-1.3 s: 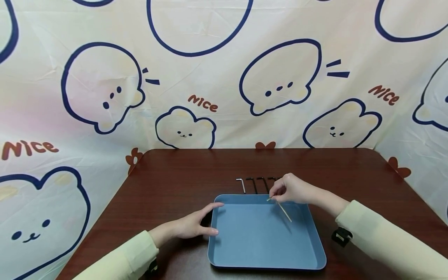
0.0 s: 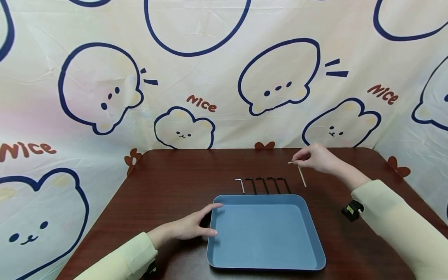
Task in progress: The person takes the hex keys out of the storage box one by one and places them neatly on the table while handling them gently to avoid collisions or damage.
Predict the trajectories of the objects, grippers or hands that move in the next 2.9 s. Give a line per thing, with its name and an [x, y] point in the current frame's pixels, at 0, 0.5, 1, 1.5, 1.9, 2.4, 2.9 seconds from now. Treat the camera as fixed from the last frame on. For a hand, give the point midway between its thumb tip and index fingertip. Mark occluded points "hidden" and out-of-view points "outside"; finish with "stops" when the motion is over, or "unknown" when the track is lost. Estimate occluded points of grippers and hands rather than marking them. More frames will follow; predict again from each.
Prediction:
gold hex key: [300, 172] [305, 170] [301, 179] [297, 184] stops
right hand: [290, 164] [295, 162] [292, 172] [287, 177] stops

